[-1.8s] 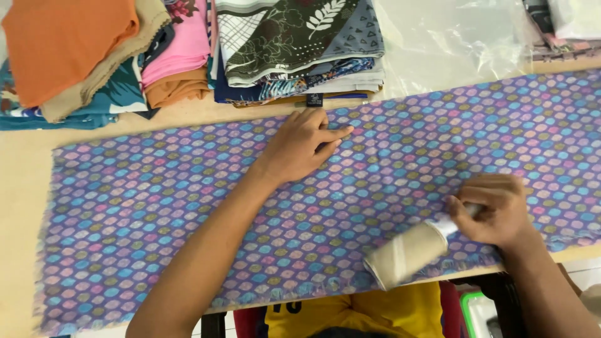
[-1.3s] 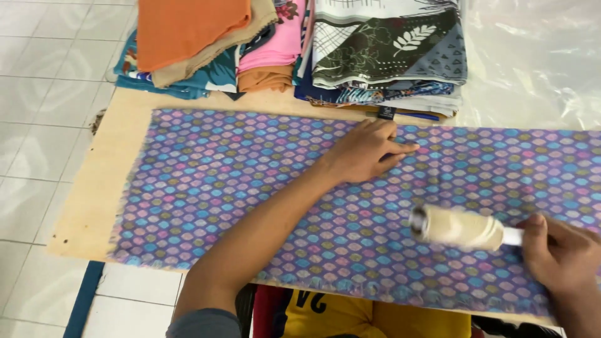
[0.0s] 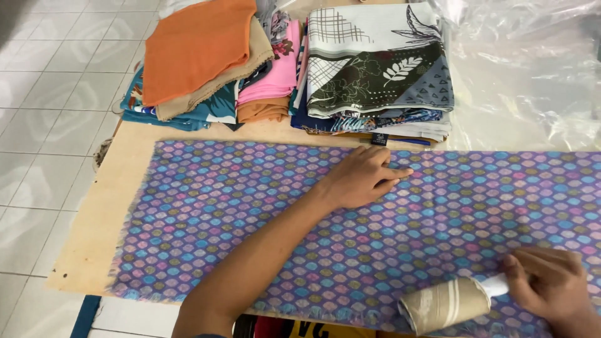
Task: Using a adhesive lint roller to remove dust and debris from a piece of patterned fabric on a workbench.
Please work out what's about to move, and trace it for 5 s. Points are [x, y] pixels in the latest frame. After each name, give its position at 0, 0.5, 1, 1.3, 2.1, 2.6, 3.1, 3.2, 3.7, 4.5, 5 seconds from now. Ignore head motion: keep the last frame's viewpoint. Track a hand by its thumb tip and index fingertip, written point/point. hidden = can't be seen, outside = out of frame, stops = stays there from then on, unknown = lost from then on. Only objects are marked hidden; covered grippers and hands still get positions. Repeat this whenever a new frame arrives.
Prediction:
lint roller with white handle: [453, 301] [446, 254] [449, 286] [448, 280] [450, 263] [444, 248] [448, 288] [450, 256] [445, 283] [449, 274] [449, 232]
right hand: [508, 255]/[511, 267] [505, 247]/[516, 271] [505, 251]/[509, 273] [510, 248]/[515, 272] [517, 244]/[512, 260] [510, 247]/[507, 266] [508, 252]/[514, 278] [515, 245]/[520, 272] [505, 248]/[519, 277] [519, 247]/[524, 273] [516, 239]/[521, 262]

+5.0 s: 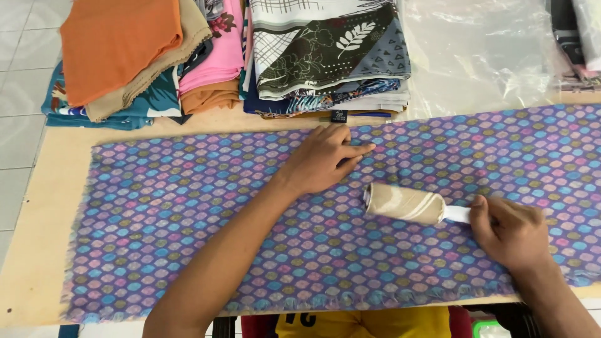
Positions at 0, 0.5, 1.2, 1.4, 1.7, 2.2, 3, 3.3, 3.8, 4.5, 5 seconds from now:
lint roller with white handle: [413, 206] [415, 260] [470, 248] [469, 274] [398, 269] [359, 291] [204, 301] [115, 301] [102, 288] [265, 250] [32, 264]
left hand: [359, 159]/[373, 145] [358, 159]/[373, 145] [363, 180]/[374, 143] [334, 236]/[345, 198] [376, 318]/[369, 309] outside/[329, 319] outside outside outside [252, 301]/[232, 298] [65, 297]/[55, 321]
right hand: [475, 205]/[480, 227] [470, 217]/[476, 238] [501, 312]/[499, 301] [509, 326]/[501, 337] outside [420, 229]/[437, 249] [422, 225]/[439, 253] [423, 226]/[441, 256] [423, 225]/[437, 247] [388, 184]/[408, 202] [378, 164]/[391, 180]

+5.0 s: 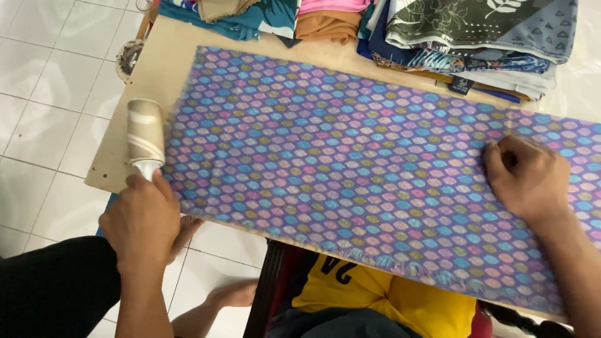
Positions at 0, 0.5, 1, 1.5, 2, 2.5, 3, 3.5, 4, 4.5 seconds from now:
lint roller with white handle: [146, 138] [251, 147] [297, 134] [300, 110] [296, 84] [169, 60] [161, 72] [201, 94] [189, 84] [158, 76]
left hand: [166, 176]/[153, 195] [243, 184]/[227, 197] [284, 169]/[264, 180] [281, 144]/[262, 153] [282, 128]/[263, 138] [184, 96]/[169, 113] [180, 111]/[166, 131] [206, 133]/[190, 149] [196, 122]/[180, 139] [175, 115]/[158, 135]
right hand: [491, 145]/[497, 166] [491, 145]/[498, 165] [492, 145]/[498, 168] [492, 143]/[499, 167] [495, 140]/[499, 163] [520, 117]/[524, 137] [522, 119]/[523, 132] [521, 119]/[524, 137] stops

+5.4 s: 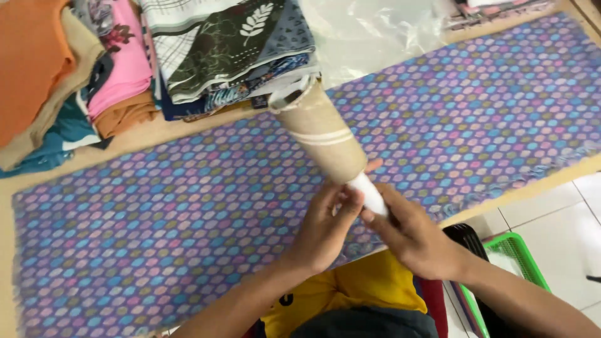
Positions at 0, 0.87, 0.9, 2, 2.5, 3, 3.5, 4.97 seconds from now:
lint roller with white handle: [327, 141] [561, 43] [541, 48] [579, 31] [490, 108] [461, 138] [570, 105] [577, 131]
left hand: [357, 196]/[366, 173] [292, 155]/[264, 120] [292, 155]/[264, 120] [292, 153]/[263, 119] [291, 159]/[262, 122] [289, 161]/[259, 126] [291, 162]/[261, 126] [293, 158]/[263, 123]
right hand: [368, 214]/[357, 196] [564, 90]/[582, 116] [544, 102]/[561, 122] [591, 57]/outside [527, 129]/[551, 151] [509, 151]/[547, 166] [571, 174]/[588, 190] [592, 173]/outside

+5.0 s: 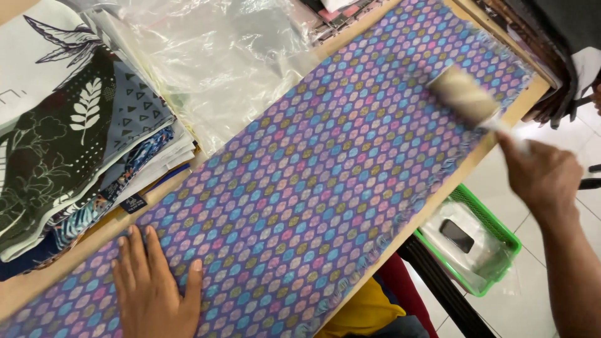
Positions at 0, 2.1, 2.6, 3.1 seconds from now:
lint roller with white handle: [471, 103] hidden [366, 214] [362, 56]
left hand: [197, 256]/[147, 228] [189, 269]/[135, 239] [186, 276]/[137, 244] [123, 299]/[90, 258]

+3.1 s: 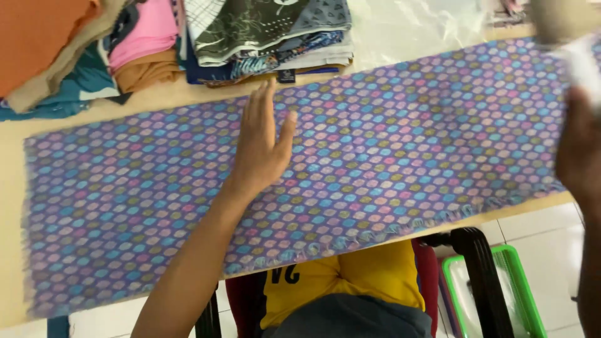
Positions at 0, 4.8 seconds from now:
purple patterned fabric: [343, 161] [317, 152]
left hand: [292, 114]/[275, 80] [22, 308]/[30, 301]

